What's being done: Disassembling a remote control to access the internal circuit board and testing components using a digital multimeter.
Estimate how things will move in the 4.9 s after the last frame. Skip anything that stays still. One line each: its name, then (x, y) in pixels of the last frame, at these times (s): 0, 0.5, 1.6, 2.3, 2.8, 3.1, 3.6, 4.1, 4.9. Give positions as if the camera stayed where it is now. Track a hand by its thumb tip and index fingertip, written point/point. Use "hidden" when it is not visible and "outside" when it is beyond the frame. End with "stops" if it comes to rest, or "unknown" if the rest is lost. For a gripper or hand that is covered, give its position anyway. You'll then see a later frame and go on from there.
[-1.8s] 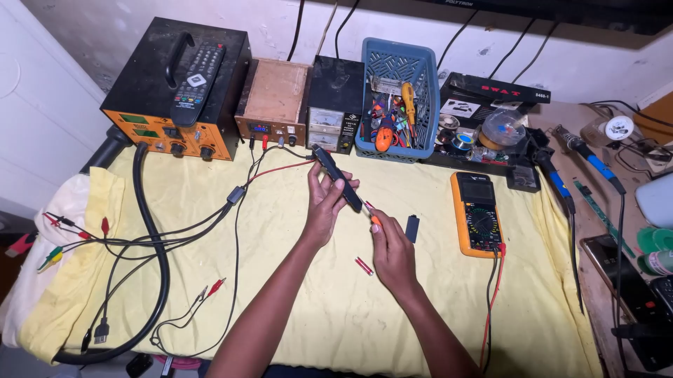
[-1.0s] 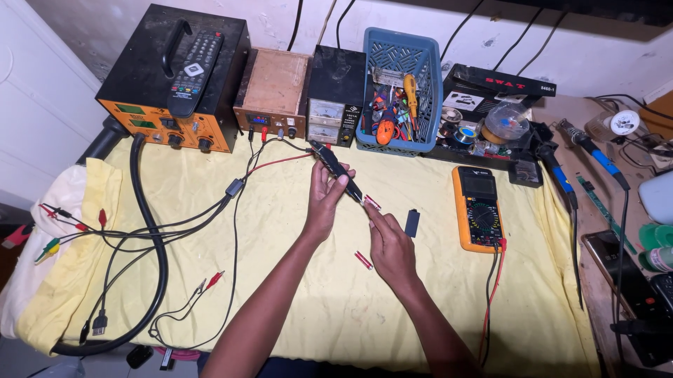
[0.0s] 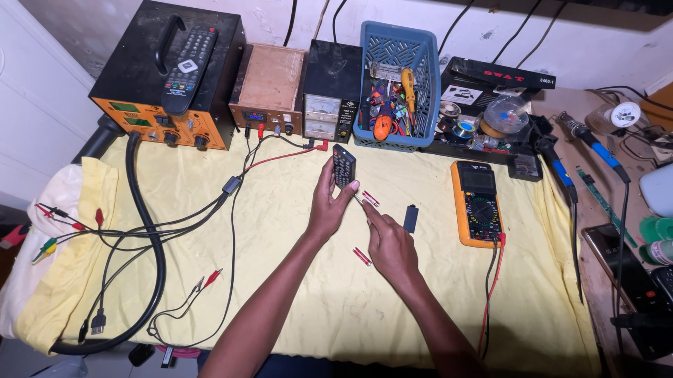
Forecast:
orange-handled screwdriver: (363, 205) (368, 217) (367, 215) (367, 216) (365, 211) (368, 216) (378, 206) (371, 204) (372, 204)
right hand: (373, 224)/(362, 204) (373, 222)/(362, 204) (373, 222)/(363, 204) (373, 221)/(363, 205) (372, 222)/(363, 205) (374, 221)/(363, 207) (384, 209)/(373, 192) (377, 210)/(364, 194) (380, 213)/(366, 198)

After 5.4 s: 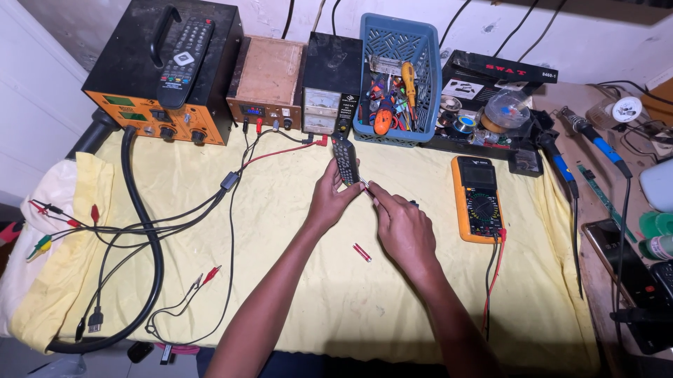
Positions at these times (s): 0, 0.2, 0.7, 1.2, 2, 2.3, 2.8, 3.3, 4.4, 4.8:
black remote control (keypad half): (346, 162) (345, 162) (347, 161) (348, 161) (354, 163) (355, 163) (354, 163) (361, 171) (335, 174) (319, 168)
orange-handled screwdriver: (372, 195) (371, 194) (372, 194) (374, 182) (377, 179) (379, 179) (388, 187) (397, 181) (376, 203) (383, 204)
left hand: (365, 188)/(351, 154) (365, 188)/(351, 154) (364, 188)/(351, 155) (366, 189)/(352, 158) (366, 191)/(354, 157) (368, 192)/(356, 159) (368, 192)/(357, 158) (370, 193)/(361, 159) (326, 158)/(328, 154) (302, 151)/(315, 152)
right hand: (379, 202)/(368, 187) (378, 201)/(366, 186) (379, 203)/(367, 186) (382, 192)/(370, 176) (392, 199)/(378, 178) (396, 199)/(378, 180) (395, 192)/(380, 181) (371, 187)/(377, 164) (356, 205)/(366, 182) (372, 202)/(363, 185)

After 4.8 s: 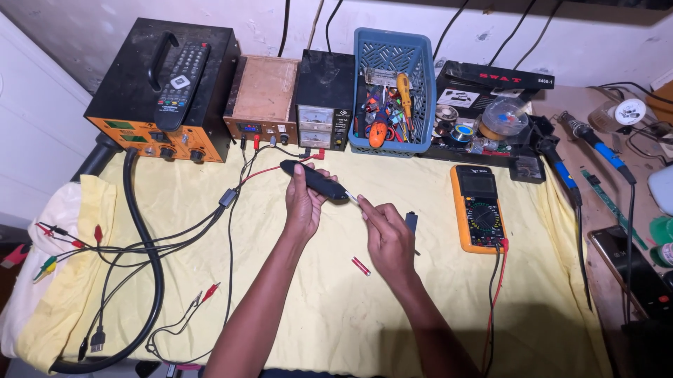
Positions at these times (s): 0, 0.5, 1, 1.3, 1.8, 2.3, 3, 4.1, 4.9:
black remote control (keypad half): (316, 182) (315, 181) (319, 180) (318, 181) (318, 181) (322, 175) (321, 174) (323, 173) (330, 174)
orange-handled screwdriver: (379, 217) (386, 220) (389, 221) (388, 223) (383, 226) (386, 223) (386, 223) (388, 225) (386, 229)
left hand: (298, 165)/(312, 166) (299, 164)/(311, 165) (316, 165)/(312, 163) (330, 172)/(315, 161) (331, 168)/(314, 161) (335, 182)/(322, 170) (336, 182)/(323, 170) (345, 187)/(318, 157) (354, 195)/(315, 153)
right hand: (368, 216)/(358, 199) (370, 218)/(362, 204) (372, 216)/(365, 204) (372, 219)/(365, 209) (368, 223)/(361, 211) (374, 219)/(367, 207) (371, 218)/(364, 204) (373, 219)/(366, 207) (371, 222)/(364, 212)

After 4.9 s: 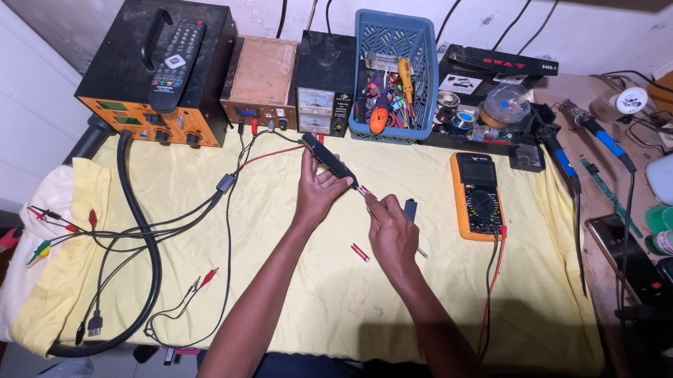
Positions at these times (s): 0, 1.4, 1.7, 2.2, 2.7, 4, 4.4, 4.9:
black remote control (keypad half): (330, 161) (336, 159) (338, 161) (342, 162) (343, 164) (339, 174) (334, 173) (337, 182)
orange-handled screwdriver: (387, 216) (373, 196) (370, 191) (373, 190) (369, 185) (380, 191) (383, 191) (386, 195)
left hand: (355, 182)/(315, 139) (359, 186)/(330, 143) (359, 187)/(334, 145) (360, 190)/(336, 148) (360, 189)/(336, 147) (356, 198)/(343, 154) (351, 193)/(344, 156) (347, 185)/(347, 161)
right hand: (371, 209)/(365, 199) (363, 193)/(357, 181) (363, 189)/(355, 179) (369, 193)/(359, 181) (360, 184)/(356, 173) (351, 195)/(359, 180) (356, 202)/(361, 183) (358, 204)/(366, 185)

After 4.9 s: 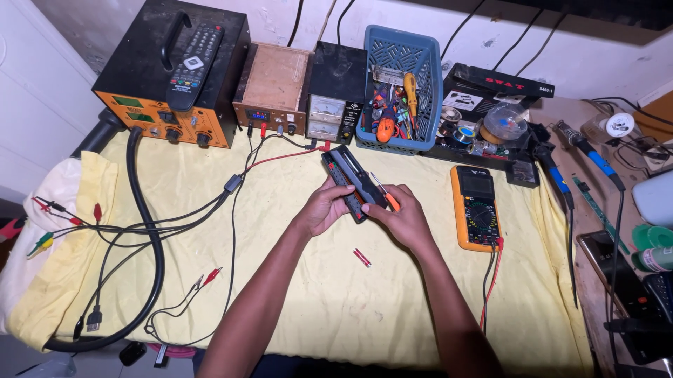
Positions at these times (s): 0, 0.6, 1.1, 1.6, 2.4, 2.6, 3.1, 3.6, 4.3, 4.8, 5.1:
black remote back shell: (360, 178) (359, 172) (361, 171) (363, 172) (402, 191) stops
green and brown circuit board: (352, 185) hidden hidden (352, 176) (359, 184) (360, 184) (370, 177) (390, 187) (407, 187) (372, 194) (366, 184)
orange-handled screwdriver: (392, 202) (389, 202) (391, 203) (389, 204) (426, 199) (426, 195) (431, 211) stops
left hand: (353, 191)/(352, 167) (358, 185)/(351, 167) (359, 183)/(353, 169) (355, 183)/(352, 169) (352, 187)/(361, 165) (356, 188)/(362, 167) (354, 183)/(355, 164) (345, 182)/(345, 163) (342, 183)/(327, 161) (337, 188)/(326, 162) (359, 182)/(361, 178)
right hand: (365, 209)/(372, 192) (369, 203)/(370, 193) (371, 199)/(372, 190) (368, 200)/(375, 187) (424, 200)/(427, 191) (413, 194)/(424, 180) (370, 205)/(377, 188) (405, 204)/(393, 196) (419, 207)/(409, 194) (389, 209)/(378, 203) (381, 201)/(371, 198)

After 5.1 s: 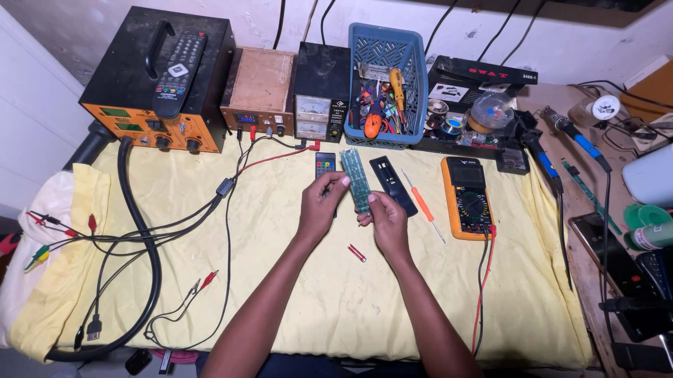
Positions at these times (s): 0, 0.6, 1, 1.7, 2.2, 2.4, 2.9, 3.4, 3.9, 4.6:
black remote back shell: (393, 186) (393, 186) (393, 186) (393, 186) (393, 186) (393, 186) (393, 186) (393, 186) (389, 184) (372, 192)
green and brown circuit board: (356, 181) (328, 171) stops
orange-handled screwdriver: (422, 204) (422, 204) (422, 204) (422, 204) (422, 204) (422, 204) (422, 204) (422, 204) (422, 204) (404, 188)
red AAA battery: (360, 199) (359, 201) (350, 240) (352, 246) (475, 159) (508, 170) (514, 176) (519, 182) stops
red AAA battery: (356, 253) (356, 253) (356, 253) (355, 249) (479, 156) (512, 171) (517, 177) (522, 183) stops
left hand: (349, 179)/(351, 175) (325, 171)/(320, 168) stops
right hand: (373, 196)/(363, 194) (365, 211)/(362, 197) (362, 253)/(347, 237) (351, 254)/(350, 248) (476, 165)/(477, 158) (504, 174)/(508, 170) (518, 186)/(521, 180) (523, 183)/(524, 181) (395, 204)/(406, 189) (396, 199)/(397, 193)

